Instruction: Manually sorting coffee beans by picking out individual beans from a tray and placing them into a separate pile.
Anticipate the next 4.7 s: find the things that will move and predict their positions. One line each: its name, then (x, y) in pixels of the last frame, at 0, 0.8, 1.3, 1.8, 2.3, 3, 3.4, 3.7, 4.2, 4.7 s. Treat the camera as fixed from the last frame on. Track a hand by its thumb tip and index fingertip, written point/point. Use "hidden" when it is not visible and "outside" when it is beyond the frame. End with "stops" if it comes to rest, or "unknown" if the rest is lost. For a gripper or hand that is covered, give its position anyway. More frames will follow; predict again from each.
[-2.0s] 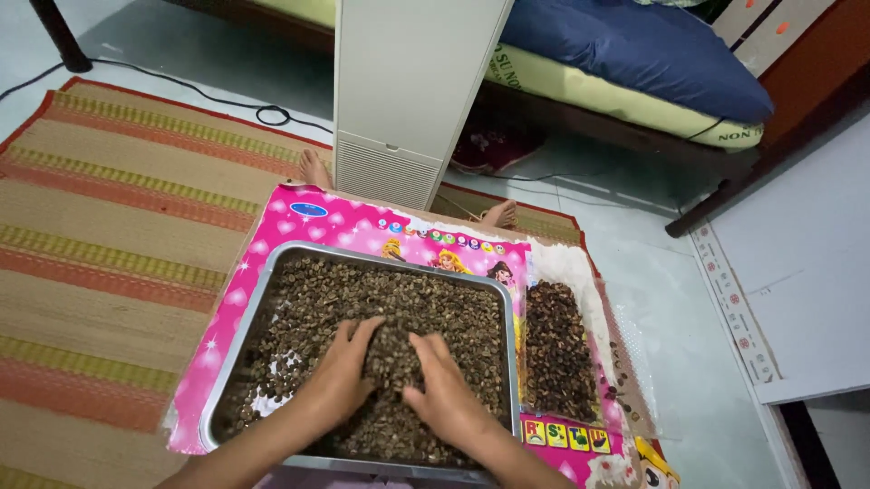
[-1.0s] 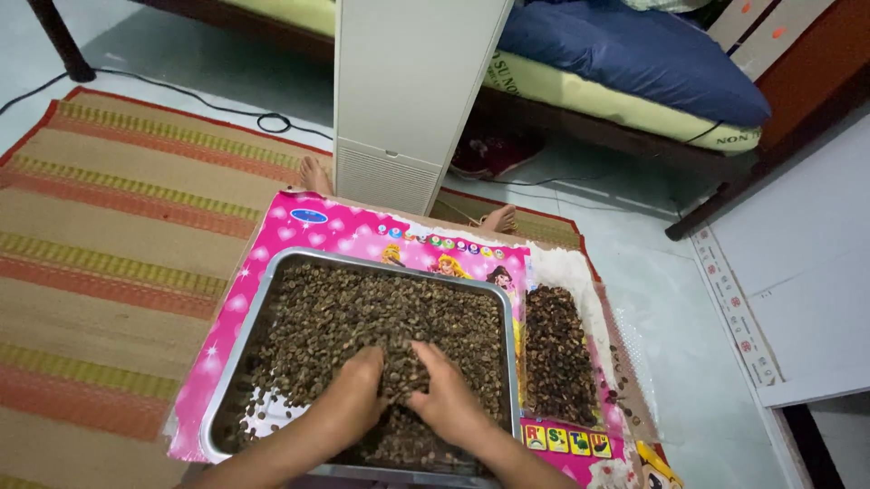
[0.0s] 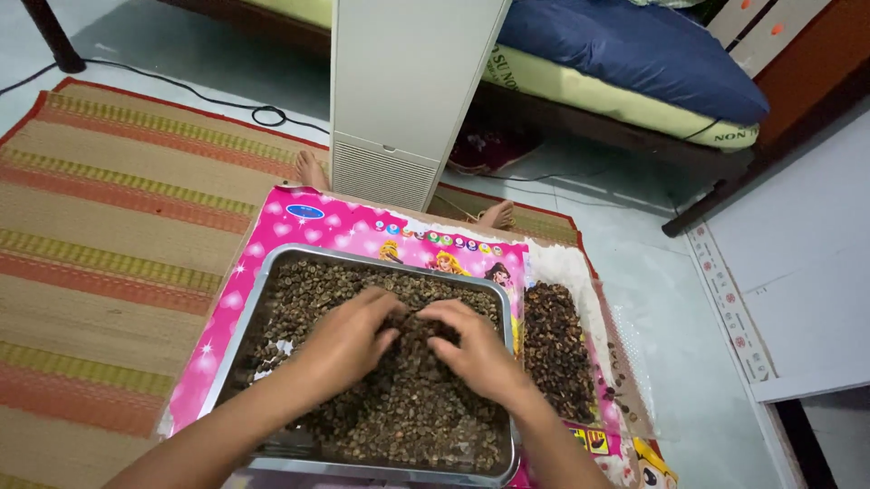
left hand: (385, 339)/(395, 318) (387, 346)/(400, 328) (392, 341)/(392, 333) (369, 297)/(372, 290) (387, 344)/(391, 335) (357, 256)/(364, 264) (388, 302)/(386, 298) (374, 268)/(376, 277) (347, 273)/(346, 278) (353, 259)/(358, 272)
right hand: (436, 349)/(420, 317) (436, 336)/(428, 323) (442, 308)/(433, 300) (423, 327)/(423, 332) (452, 297)/(439, 298) (444, 275)/(439, 286) (420, 295)/(421, 294) (446, 278)/(439, 275) (450, 277)/(446, 279) (430, 292)/(426, 285)

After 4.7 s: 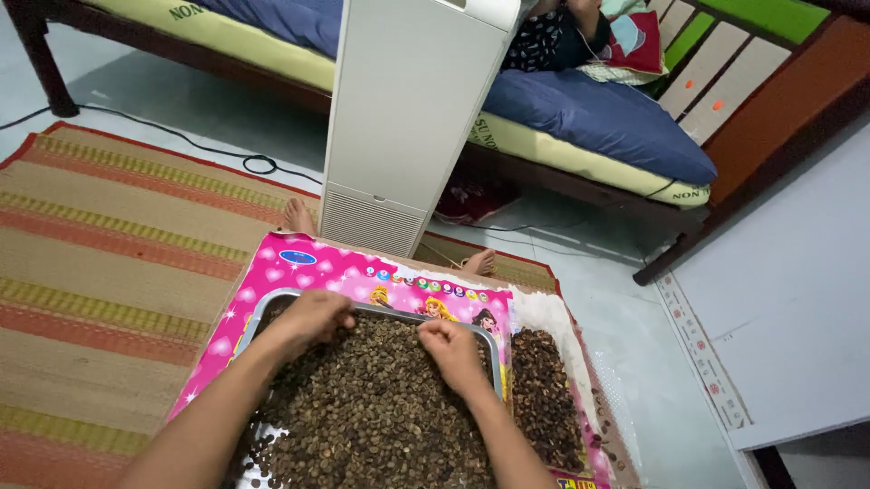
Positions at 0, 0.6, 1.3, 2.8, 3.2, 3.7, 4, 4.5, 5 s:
left hand: (347, 305)/(350, 318) (369, 333)/(364, 335) (384, 337)/(372, 349) (361, 342)/(365, 335) (371, 353)/(374, 349) (352, 307)/(336, 347) (372, 393)/(375, 381) (360, 364)/(351, 362) (373, 406)/(369, 393)
right hand: (420, 339)/(417, 332) (441, 322)/(429, 322) (411, 337)/(407, 337) (390, 347)/(388, 347) (424, 326)/(413, 324) (380, 398)/(382, 389) (429, 361)/(430, 367) (391, 401)/(385, 385) (438, 353)/(427, 353)

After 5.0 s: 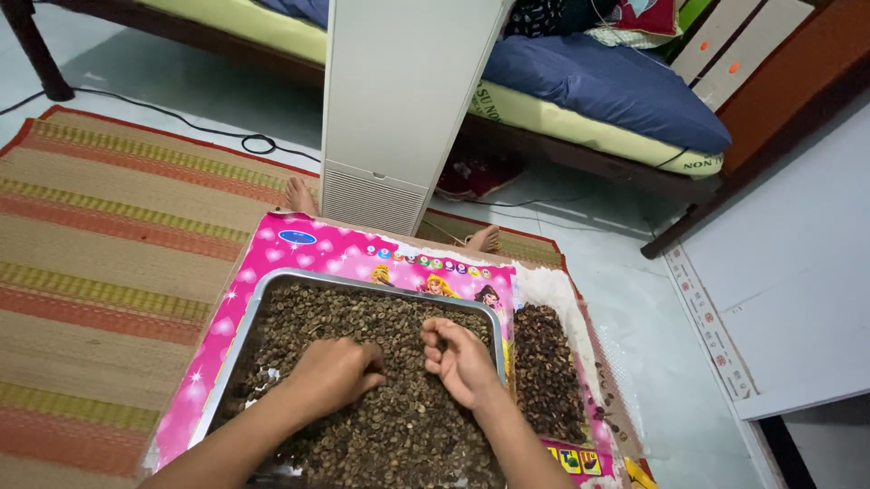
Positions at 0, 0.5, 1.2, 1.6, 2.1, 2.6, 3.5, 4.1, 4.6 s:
left hand: (375, 382)/(371, 370) (360, 316)/(354, 345) (377, 337)/(380, 335) (386, 343)/(388, 330) (367, 277)/(369, 302) (390, 334)/(390, 326) (382, 308)/(380, 309) (373, 321)/(371, 321) (384, 328)/(376, 331)
right hand: (438, 328)/(427, 328) (410, 331)/(408, 332) (433, 323)/(427, 336) (417, 351)/(414, 336) (415, 355)/(414, 349) (446, 319)/(432, 311) (448, 312)/(446, 306) (434, 310)/(429, 311) (428, 325)/(421, 322)

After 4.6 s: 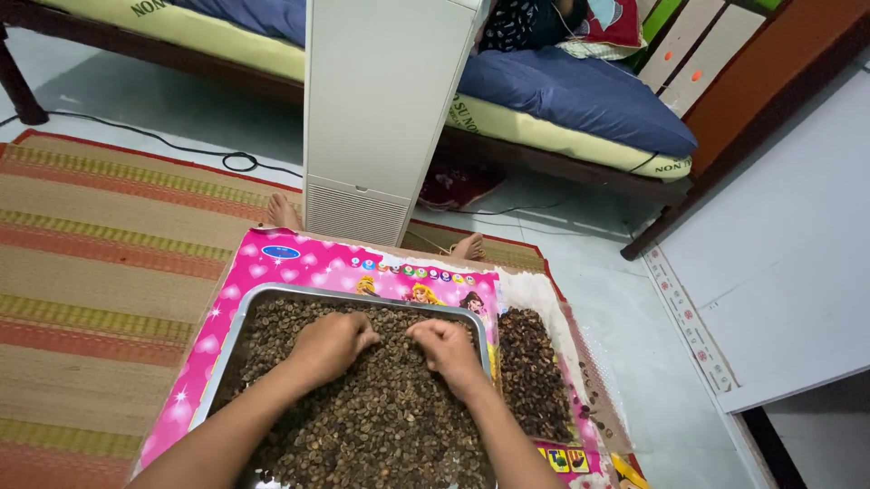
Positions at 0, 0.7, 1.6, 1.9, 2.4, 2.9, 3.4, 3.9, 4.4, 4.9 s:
left hand: (372, 337)/(364, 340) (359, 295)/(352, 330) (372, 316)/(367, 331) (367, 304)/(356, 341) (400, 357)/(403, 356) (406, 350)/(398, 351) (471, 321)/(482, 328) (345, 399)/(350, 394) (341, 465)/(334, 445) (296, 437)/(311, 422)
right hand: (415, 333)/(408, 330) (407, 366)/(401, 356) (423, 370)/(419, 361) (415, 369)/(411, 355) (442, 341)/(434, 342) (433, 365)/(428, 362) (474, 337)/(457, 330) (535, 372)/(528, 361) (376, 441)/(367, 423) (377, 433)/(365, 418)

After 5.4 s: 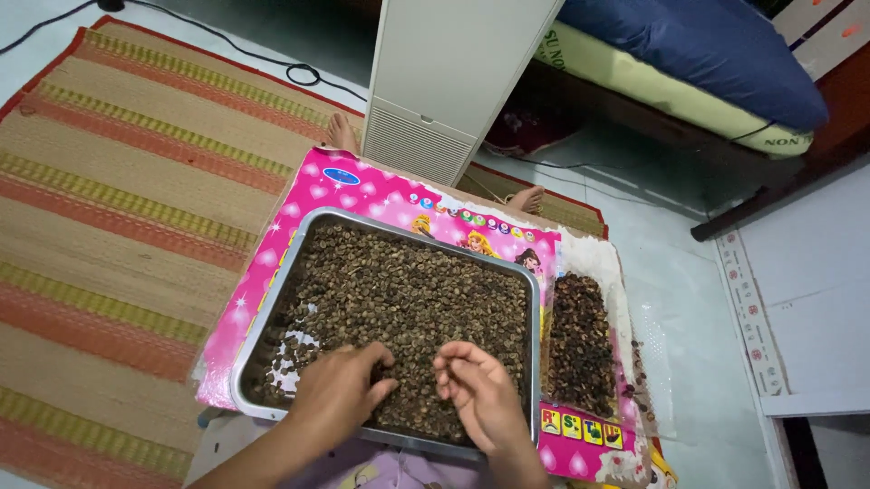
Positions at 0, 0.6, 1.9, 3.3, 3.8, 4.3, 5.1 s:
left hand: (385, 384)/(381, 365) (333, 341)/(327, 370) (367, 383)/(363, 376) (272, 372)/(266, 361) (280, 367)/(280, 358) (270, 378)/(264, 385) (308, 342)/(303, 352)
right hand: (452, 366)/(440, 353) (390, 364)/(404, 351) (396, 379)/(382, 367) (428, 371)/(428, 366) (404, 369)/(396, 372) (374, 374)/(368, 369) (408, 401)/(395, 396)

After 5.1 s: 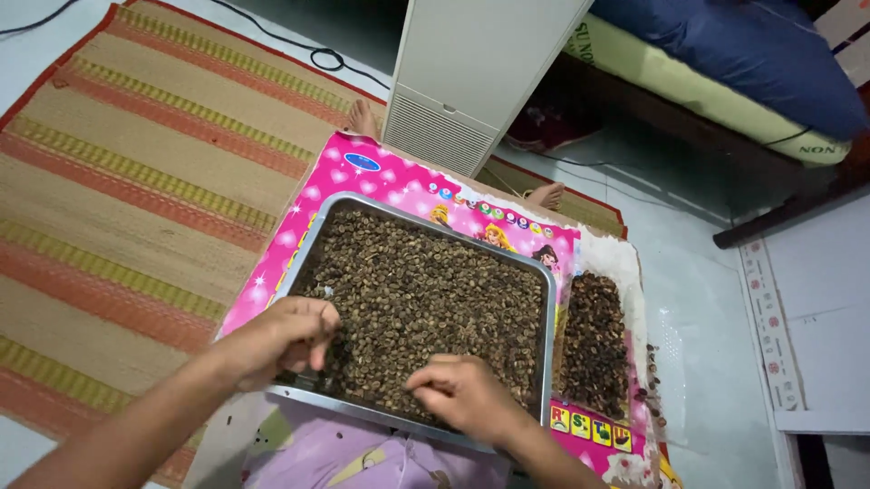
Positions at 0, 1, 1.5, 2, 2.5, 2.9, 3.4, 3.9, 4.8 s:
left hand: (326, 331)/(321, 340) (339, 392)/(352, 392) (308, 305)/(310, 320) (336, 393)/(338, 395) (344, 358)/(341, 367) (306, 295)/(291, 328) (410, 389)/(417, 386) (426, 344)/(426, 337) (416, 340)/(423, 354)
right hand: (422, 395)/(409, 390) (439, 373)/(430, 384) (379, 396)/(355, 389) (421, 347)/(407, 346) (384, 376)/(378, 372) (400, 364)/(399, 365) (520, 375)/(508, 378) (472, 380)/(466, 376) (499, 404)/(504, 402)

